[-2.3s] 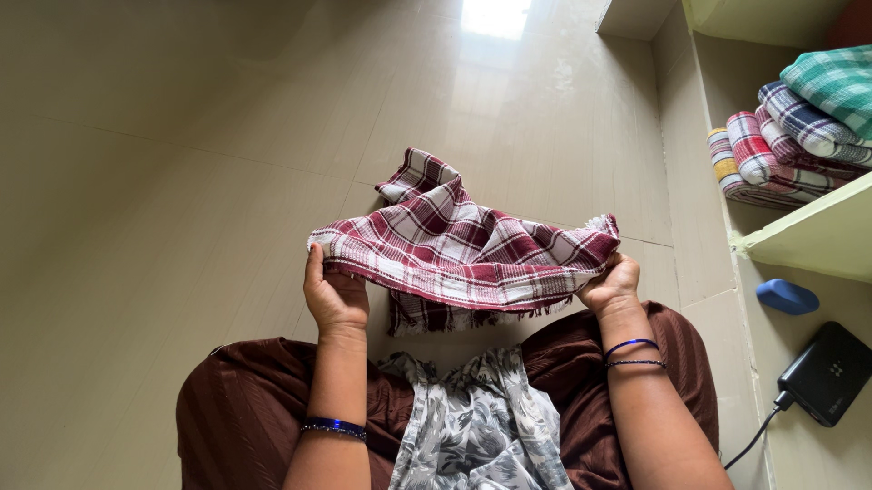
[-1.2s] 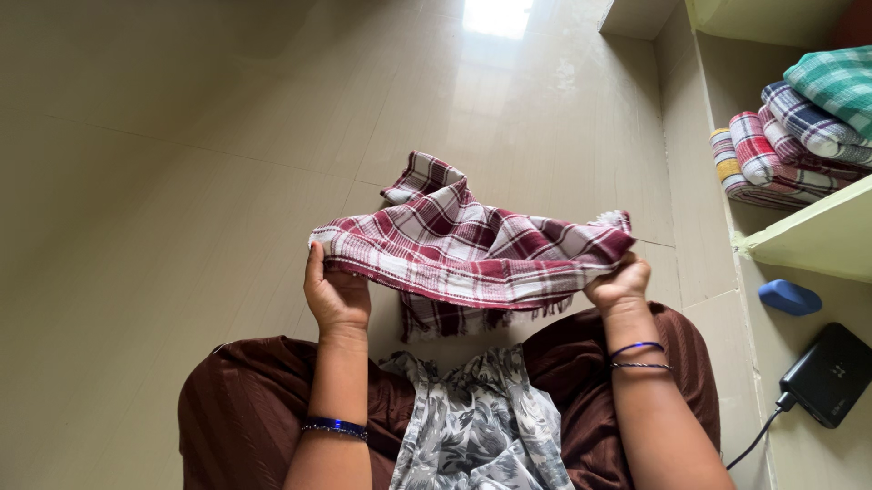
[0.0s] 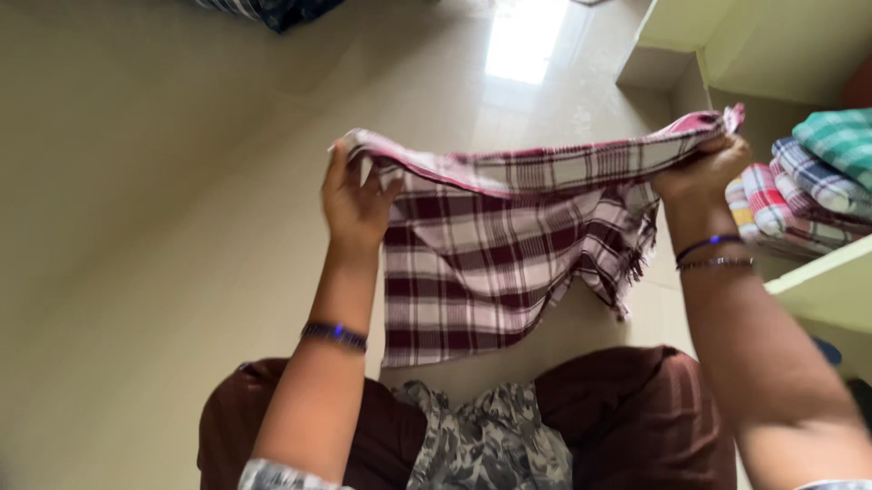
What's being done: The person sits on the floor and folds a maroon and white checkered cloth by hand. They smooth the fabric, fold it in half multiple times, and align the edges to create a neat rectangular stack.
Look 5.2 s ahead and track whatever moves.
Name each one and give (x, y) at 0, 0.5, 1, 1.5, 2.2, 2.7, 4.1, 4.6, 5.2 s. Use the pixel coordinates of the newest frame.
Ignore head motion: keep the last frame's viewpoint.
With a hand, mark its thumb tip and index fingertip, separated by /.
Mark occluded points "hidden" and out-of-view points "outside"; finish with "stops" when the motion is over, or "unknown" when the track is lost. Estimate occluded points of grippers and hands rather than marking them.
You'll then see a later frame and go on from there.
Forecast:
maroon and white checkered cloth: (511, 225) (546, 226) (537, 254) (538, 254) (535, 254) (531, 255) (524, 245) (524, 243) (528, 249)
left hand: (331, 138)/(354, 129) (399, 274)/(401, 277) (398, 333)/(391, 328) (388, 346)/(389, 344) (382, 343)/(384, 337) (383, 334)/(383, 336) (411, 325)/(407, 281) (412, 328)/(407, 281) (413, 334)/(407, 285)
right hand: (704, 155)/(689, 142) (772, 248)/(755, 227) (662, 300)/(669, 302) (600, 323)/(592, 318) (601, 324)/(595, 320) (603, 320)/(597, 313) (443, 295)/(470, 272) (535, 267)/(572, 265) (604, 270)/(612, 302)

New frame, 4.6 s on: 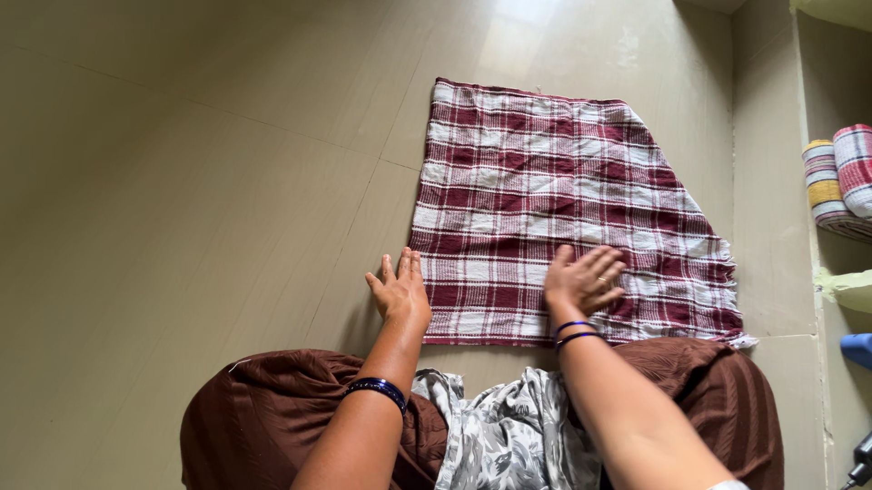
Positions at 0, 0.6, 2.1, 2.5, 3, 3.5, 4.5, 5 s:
maroon and white checkered cloth: (561, 215) (560, 219) (542, 238) (534, 242) (541, 254) (533, 259) (523, 269) (531, 257)
left hand: (417, 306)/(413, 250) (417, 312)/(413, 254) (417, 309)/(401, 246) (435, 311)/(408, 275) (423, 269)/(422, 237) (412, 294)/(403, 249) (416, 317)/(411, 298) (447, 294)/(442, 272)
right hand: (569, 244)/(612, 244) (641, 247)/(641, 281) (582, 219)/(615, 205) (591, 233)/(627, 223) (497, 246)/(494, 214) (455, 241)/(468, 206) (560, 262)/(594, 243) (463, 266)/(457, 240)

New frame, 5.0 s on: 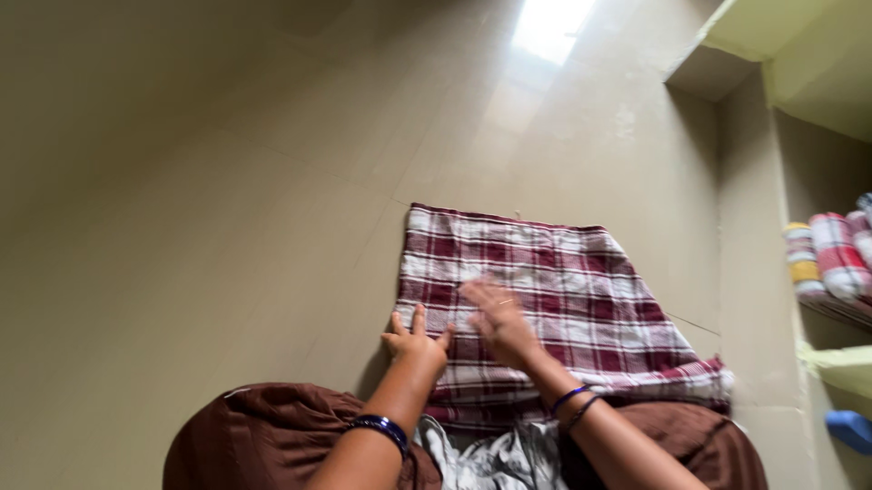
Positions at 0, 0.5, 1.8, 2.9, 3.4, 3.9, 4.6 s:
maroon and white checkered cloth: (538, 313) (538, 304) (532, 317) (486, 303) (477, 303) (462, 302) (452, 300)
left hand: (453, 344)/(449, 321) (449, 365)/(449, 333) (458, 338)/(423, 316) (507, 445)/(528, 401) (508, 353)/(502, 318) (500, 366)/(478, 312) (501, 352)/(479, 316)
right hand: (472, 317)/(467, 291) (412, 270)/(412, 233) (558, 319)/(574, 281) (639, 342)/(665, 323) (586, 285)/(609, 268) (516, 330)/(495, 304) (501, 299)/(504, 287)

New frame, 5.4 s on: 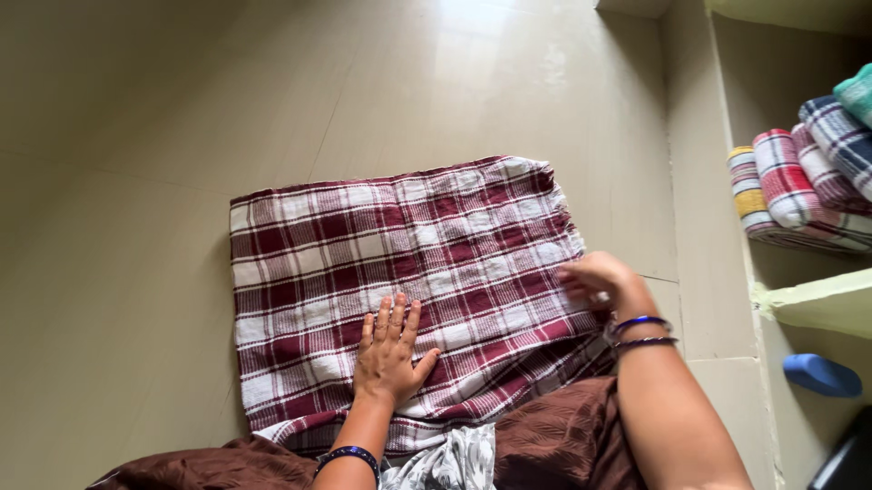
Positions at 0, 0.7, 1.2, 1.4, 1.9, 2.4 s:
right hand: (542, 275)/(543, 276) (467, 251)/(477, 213) (428, 276)/(429, 235) (411, 286)/(404, 246) (515, 182)/(535, 154) (529, 176)/(538, 164)

